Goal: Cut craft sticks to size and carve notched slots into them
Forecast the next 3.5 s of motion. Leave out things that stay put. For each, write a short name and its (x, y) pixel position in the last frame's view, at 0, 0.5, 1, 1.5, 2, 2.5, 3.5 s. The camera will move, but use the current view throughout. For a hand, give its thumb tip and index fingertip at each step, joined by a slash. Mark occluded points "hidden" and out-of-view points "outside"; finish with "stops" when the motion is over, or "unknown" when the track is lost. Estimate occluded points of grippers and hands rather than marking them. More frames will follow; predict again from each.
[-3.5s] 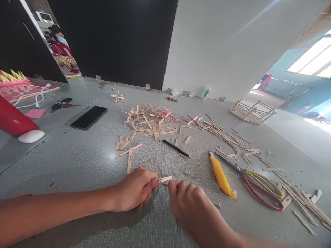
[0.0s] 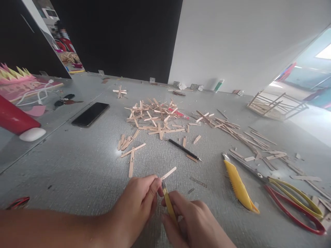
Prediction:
wooden craft stick with marked slot: (165, 176) (164, 174) (159, 171) (158, 168) (158, 169) (159, 169) (162, 169)
slim yellow craft knife: (170, 205) (174, 175) (167, 176) (164, 175) (201, 214) (163, 173) (169, 173)
left hand: (162, 179)/(152, 202) (162, 173)/(158, 195) (157, 177)/(157, 197) (157, 180)/(157, 194) (159, 181)/(155, 195) (161, 179)/(157, 196) (160, 171)/(160, 196)
right hand: (171, 215)/(170, 222) (196, 181)/(181, 176) (184, 181)/(182, 184) (179, 181)/(177, 182) (174, 187)/(177, 190) (179, 175)/(177, 179) (186, 179)/(178, 175)

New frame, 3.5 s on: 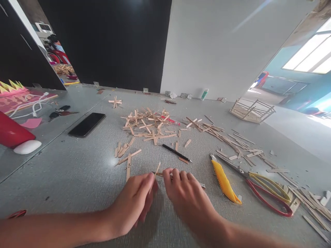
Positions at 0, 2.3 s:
wooden craft stick with marked slot: (157, 172) (153, 191)
left hand: (155, 173)/(156, 197) (166, 180)/(162, 195)

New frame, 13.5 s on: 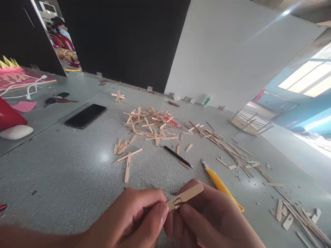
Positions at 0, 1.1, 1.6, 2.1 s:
wooden craft stick with marked slot: hidden (179, 199) (176, 188) (178, 200)

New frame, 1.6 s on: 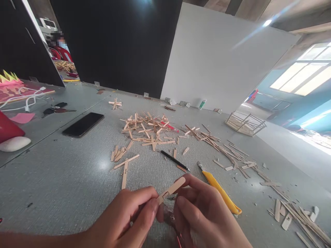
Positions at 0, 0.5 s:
wooden craft stick with marked slot: (169, 192) (171, 203)
right hand: (174, 193)/(170, 200) (181, 192)/(174, 188)

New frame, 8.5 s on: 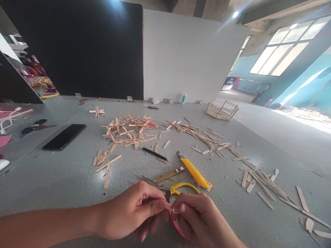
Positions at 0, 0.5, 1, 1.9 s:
wooden craft stick with marked slot: (171, 208) (166, 192) (168, 193) (165, 204)
left hand: (175, 200)/(158, 224) (165, 187)/(162, 195) (168, 199)/(167, 203) (169, 199)/(164, 209)
right hand: (175, 197)/(177, 224) (174, 193)/(173, 209) (169, 203)/(170, 220) (171, 204)/(170, 209)

